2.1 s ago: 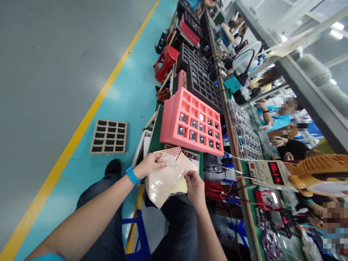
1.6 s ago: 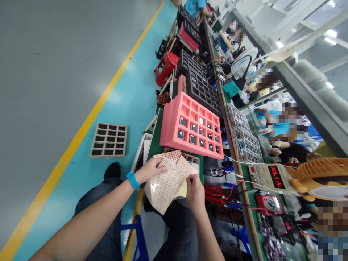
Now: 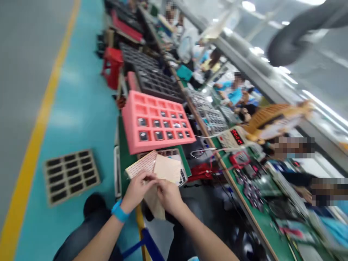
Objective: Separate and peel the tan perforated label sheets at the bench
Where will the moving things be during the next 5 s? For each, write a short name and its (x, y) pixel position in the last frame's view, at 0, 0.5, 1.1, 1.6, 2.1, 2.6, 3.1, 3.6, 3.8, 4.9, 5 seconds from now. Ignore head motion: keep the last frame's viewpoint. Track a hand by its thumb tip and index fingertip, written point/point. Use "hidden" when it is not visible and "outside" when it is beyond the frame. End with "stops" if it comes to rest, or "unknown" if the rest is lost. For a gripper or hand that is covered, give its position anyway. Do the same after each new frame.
tan perforated label sheet with glossy film: (154, 199) (171, 193) (190, 186) (185, 185) (187, 183) (184, 180) (186, 178) (188, 178) (188, 178) (196, 187) (199, 185)

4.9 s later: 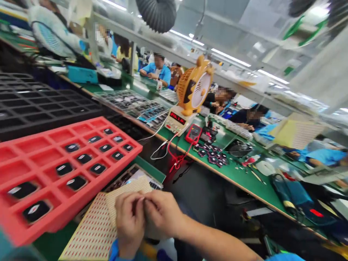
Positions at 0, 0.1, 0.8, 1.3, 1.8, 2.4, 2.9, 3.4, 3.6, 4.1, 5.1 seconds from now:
tan perforated label sheet with glossy film: (151, 226) (153, 220) (148, 227) (147, 227) (146, 233) (145, 228) (137, 230) (132, 231) (138, 225) (141, 237) (140, 234)
left hand: (141, 199)/(144, 199) (138, 197)/(141, 199) (141, 197)/(142, 200) (133, 197)/(134, 198) (141, 206)/(143, 202) (140, 208)/(147, 203) (126, 207)/(134, 207) (128, 216)/(132, 203) (132, 207)/(132, 197) (117, 206)/(123, 208) (115, 210)/(118, 201)
right hand: (147, 202)/(139, 206) (148, 199)/(140, 204) (144, 204)/(137, 208) (150, 202)/(146, 209) (143, 204)/(137, 206) (141, 202)/(143, 206) (135, 213)/(146, 218) unknown

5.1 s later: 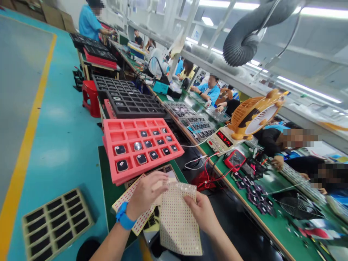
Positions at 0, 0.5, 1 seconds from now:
tan perforated label sheet with glossy film: (179, 219) (173, 199) (173, 199)

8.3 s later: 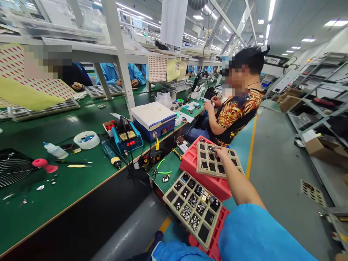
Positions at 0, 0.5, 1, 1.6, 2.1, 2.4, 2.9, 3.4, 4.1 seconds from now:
right hand: (213, 145)/(212, 148) (167, 158)/(169, 161) unknown

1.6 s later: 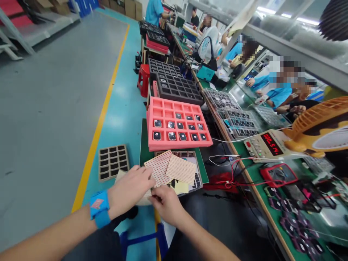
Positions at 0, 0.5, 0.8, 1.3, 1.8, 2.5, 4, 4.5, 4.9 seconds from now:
tan perforated label sheet with glossy film: (136, 188) (153, 165) (159, 167) (157, 169) (154, 170) (151, 173) (146, 170) (150, 174) (155, 177)
tan perforated label sheet: (181, 170) (181, 170) (181, 170) (181, 170) (181, 170) (181, 170) (186, 170) (172, 213) (169, 212)
left hand: (146, 182)/(149, 188) (168, 179)/(173, 172) (160, 187)/(160, 174) (158, 192)/(165, 178) (156, 194)/(163, 179) (151, 187)/(155, 182) (149, 182)/(150, 181) (152, 186)/(154, 185) (149, 191)/(156, 187)
right hand: (150, 199)/(152, 202) (164, 186)/(163, 177) (163, 192)/(166, 177) (163, 192)/(168, 177) (158, 192)/(166, 177) (155, 194)/(157, 181) (184, 162)/(189, 163) (169, 202)/(171, 207) unknown

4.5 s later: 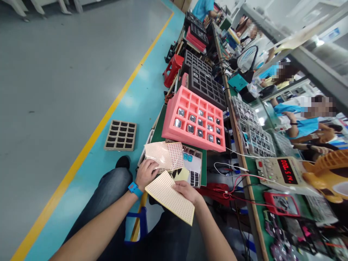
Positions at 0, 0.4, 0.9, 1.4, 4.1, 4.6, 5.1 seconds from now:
tan perforated label sheet with glossy film: (158, 155) (162, 160) (164, 159) (165, 159) (156, 171) (155, 173) (151, 164)
tan perforated label sheet: (170, 197) (166, 196) (162, 194) (162, 194) (159, 200) (157, 179) (152, 167)
left hand: (157, 167)/(159, 167) (153, 171)/(160, 169) (147, 173)/(147, 170) (150, 174)/(150, 177) (152, 168)/(154, 167) (155, 174)/(156, 171) (154, 172)/(157, 173)

